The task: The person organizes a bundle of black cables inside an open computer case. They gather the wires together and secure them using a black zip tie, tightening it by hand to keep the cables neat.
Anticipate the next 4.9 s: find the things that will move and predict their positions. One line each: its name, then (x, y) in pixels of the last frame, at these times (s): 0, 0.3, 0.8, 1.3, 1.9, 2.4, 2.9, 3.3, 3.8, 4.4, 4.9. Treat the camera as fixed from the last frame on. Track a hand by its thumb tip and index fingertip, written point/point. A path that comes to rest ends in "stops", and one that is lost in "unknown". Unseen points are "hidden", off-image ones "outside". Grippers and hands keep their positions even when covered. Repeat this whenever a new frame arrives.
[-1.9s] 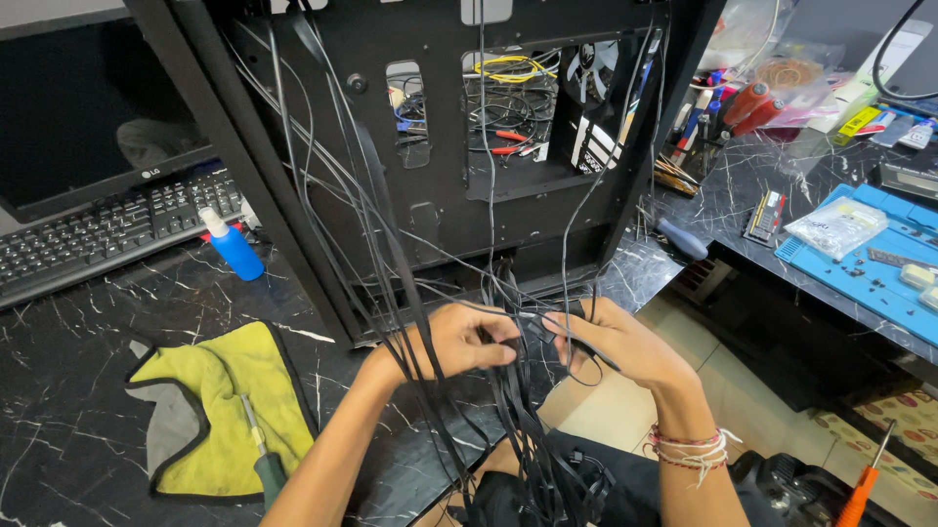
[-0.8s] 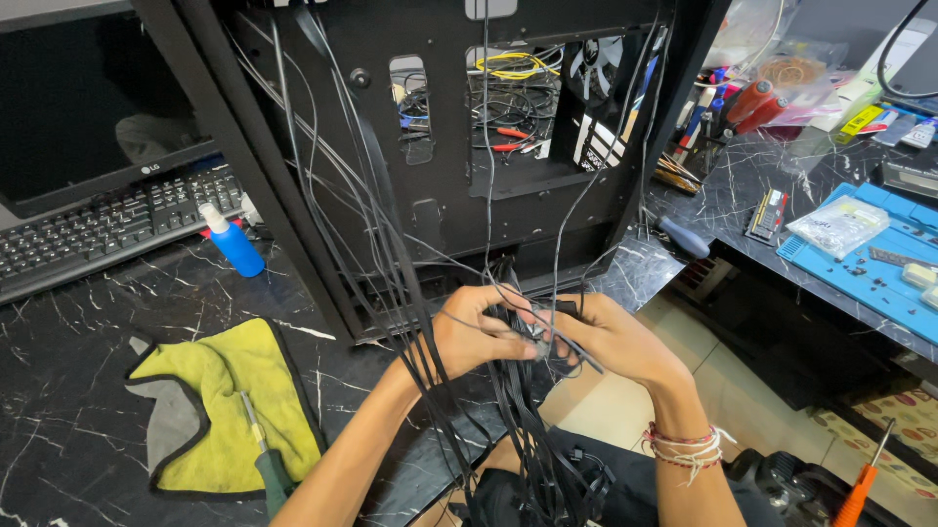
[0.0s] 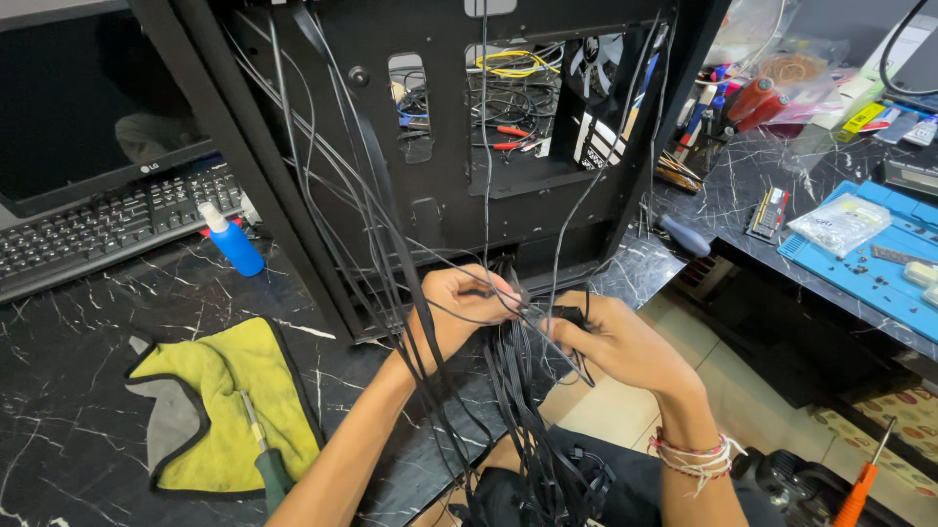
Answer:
left hand: (524, 303)/(513, 289) (528, 316)/(522, 296) (540, 299)/(543, 287) (497, 294)/(506, 290) (423, 269)/(433, 263) (469, 388)/(472, 385) (475, 307)/(480, 315) (492, 290)/(497, 277) (509, 292)/(506, 283) (523, 316)/(523, 309) (523, 306)/(517, 318)
right hand: (540, 324)/(560, 348) (546, 329)/(563, 351) (544, 358)/(559, 372) (561, 338)/(570, 358) (559, 328)/(570, 351) (559, 326)/(569, 348) (559, 324)/(569, 346) (559, 326)/(568, 346) (554, 327)/(563, 346) (547, 331)/(554, 348) (550, 324)/(548, 340)

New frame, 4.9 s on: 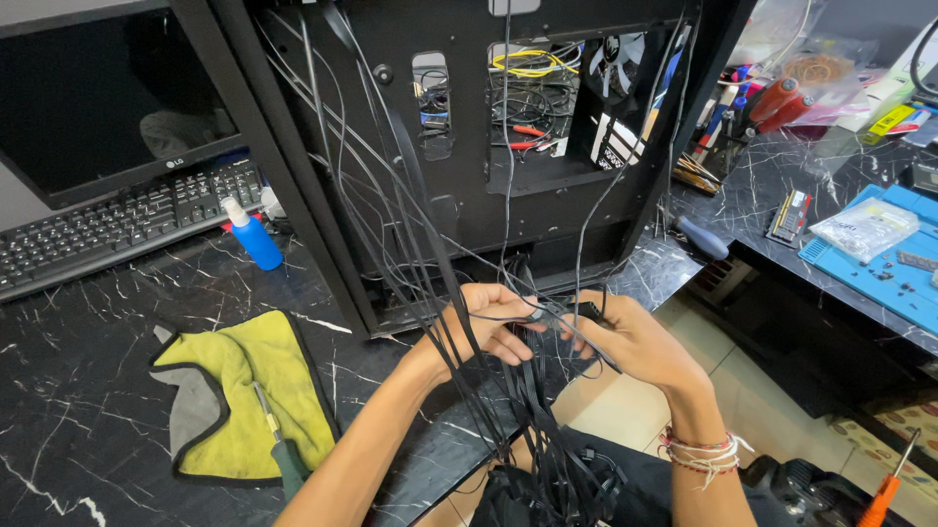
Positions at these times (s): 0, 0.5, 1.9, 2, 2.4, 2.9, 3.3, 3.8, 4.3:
bunch of black cables with connectors: (551, 316) (554, 312) (545, 327) (545, 330) (546, 312) (557, 296) (552, 292) stops
left hand: (539, 304)/(533, 316) (541, 299)/(535, 311) (533, 296)/(527, 302) (533, 295)/(525, 302) (532, 287)/(533, 288) (541, 307)/(539, 293) (540, 302)/(534, 291) (536, 301)/(531, 276) (532, 293)/(533, 271)
right hand: (565, 322)/(563, 338) (565, 320)/(567, 334) (553, 334)/(572, 360) (555, 338)/(576, 365) (546, 320)/(554, 332) (568, 276)/(558, 272) (573, 276)/(561, 269) (566, 280)/(555, 272) (567, 285)/(557, 279)

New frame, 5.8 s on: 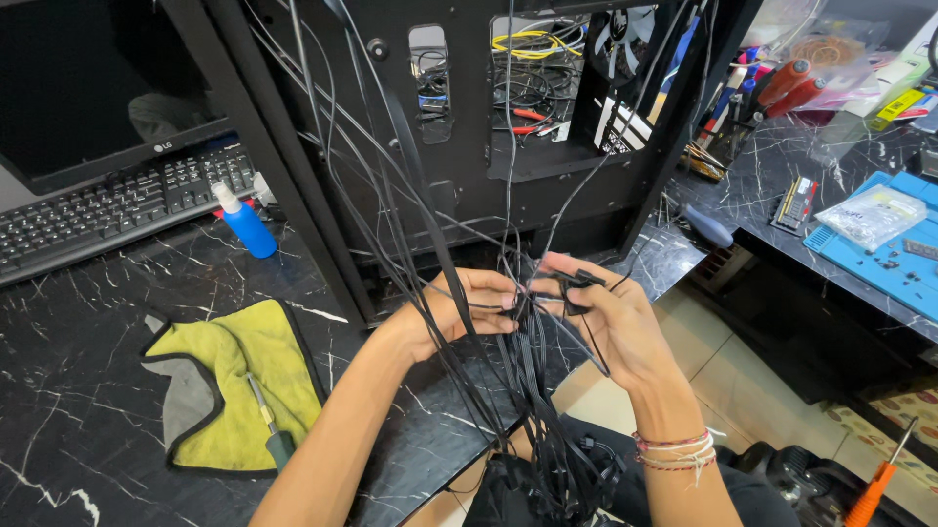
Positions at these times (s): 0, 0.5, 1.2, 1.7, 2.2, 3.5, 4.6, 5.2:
left hand: (515, 300)/(521, 291) (517, 295)/(522, 287) (529, 288)/(528, 281) (524, 280)/(533, 277) (516, 282)/(522, 263) (499, 323)/(508, 296) (527, 299)/(527, 277) (525, 300)/(534, 279)
right hand: (567, 298)/(547, 264) (559, 303)/(568, 280) (539, 302)/(575, 291) (548, 282)/(588, 290) (548, 297)/(586, 298) (553, 310)/(581, 312) (545, 313)/(578, 307) (535, 305)/(574, 311)

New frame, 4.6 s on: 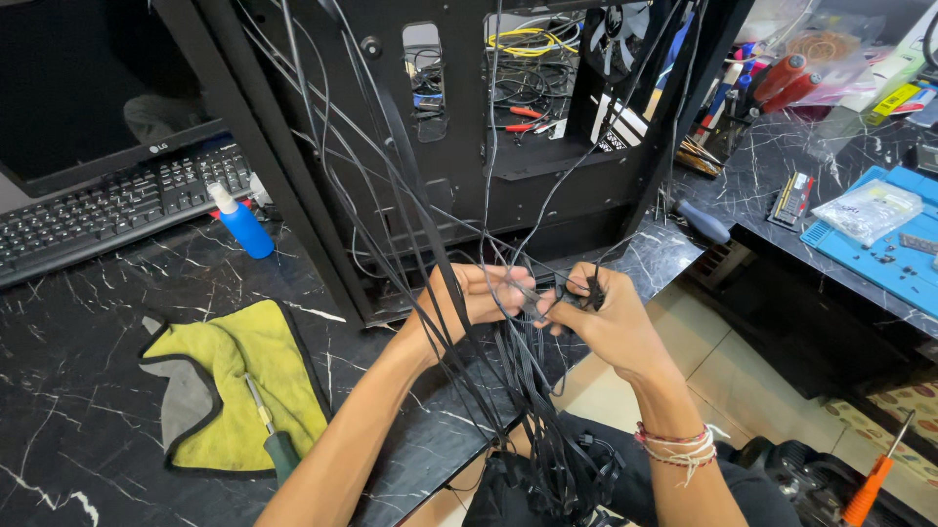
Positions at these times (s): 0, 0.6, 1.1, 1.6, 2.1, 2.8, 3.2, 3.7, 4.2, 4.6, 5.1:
left hand: (524, 296)/(524, 275) (522, 297)/(531, 276) (506, 287)/(516, 271) (494, 282)/(521, 280) (536, 278)/(531, 263) (503, 260)/(519, 269) (503, 257)/(520, 265) (515, 295)/(523, 279) (532, 306)/(525, 280) (520, 286)/(516, 247) (524, 284)/(510, 272)
right hand: (542, 310)/(575, 303) (532, 302)/(572, 307) (550, 313)/(568, 293) (573, 258)/(535, 285) (564, 258)/(520, 279) (531, 344)/(523, 283) (537, 312)/(551, 275) (588, 296)/(599, 262) (578, 291)/(588, 265) (569, 294)/(592, 268) (562, 293)/(588, 271)

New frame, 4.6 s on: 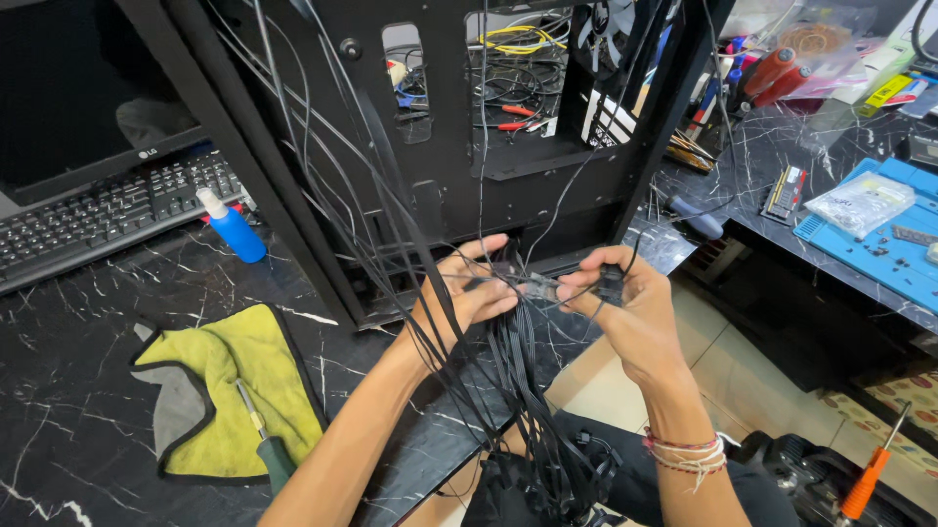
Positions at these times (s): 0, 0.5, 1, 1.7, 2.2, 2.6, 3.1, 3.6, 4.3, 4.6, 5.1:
left hand: (510, 286)/(506, 247) (513, 285)/(500, 273) (509, 280)/(510, 254) (510, 290)/(511, 261) (515, 278)/(518, 252) (538, 282)/(544, 270) (501, 287)/(509, 258) (505, 285)/(513, 262) (517, 298)/(511, 265) (523, 300)/(513, 268) (541, 337)/(532, 284)
right hand: (559, 293)/(582, 267) (552, 292)/(577, 270) (561, 287)/(586, 269) (555, 296)/(578, 273) (539, 296)/(566, 285) (528, 302)/(557, 295) (598, 297)/(555, 259) (569, 301)/(566, 260) (555, 306)/(575, 283) (547, 307)/(571, 283) (547, 314)/(556, 292)

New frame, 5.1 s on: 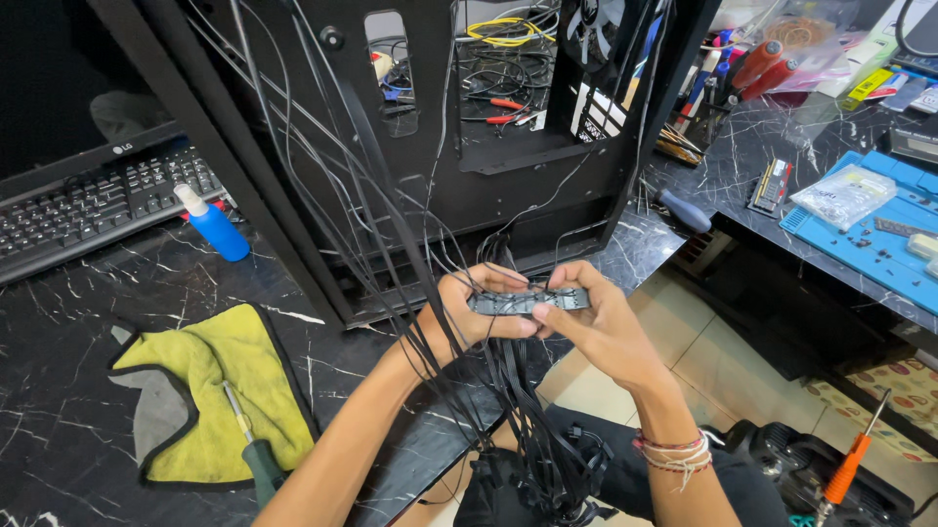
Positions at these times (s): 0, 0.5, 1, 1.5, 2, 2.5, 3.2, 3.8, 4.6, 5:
bunch of black cables with connectors: (529, 300) (526, 314) (526, 324) (528, 325) (530, 314) (529, 257) (519, 258) (515, 277) stops
left hand: (533, 333)/(523, 280) (528, 333)/(525, 303) (531, 341)/(528, 313) (535, 343)/(527, 316) (532, 339)/(520, 301) (492, 267)/(491, 240) (480, 255)/(476, 225) (551, 340)/(488, 207) (524, 360)/(513, 234) (544, 342)/(490, 217)
right hand: (538, 310)/(547, 287) (548, 345)/(536, 312) (538, 330)/(527, 323) (539, 327)/(538, 320) (541, 317)/(539, 309) (562, 273)/(558, 246) (569, 256)/(541, 254) (522, 259)/(500, 285) (510, 229)/(496, 279) (532, 240)/(497, 267)

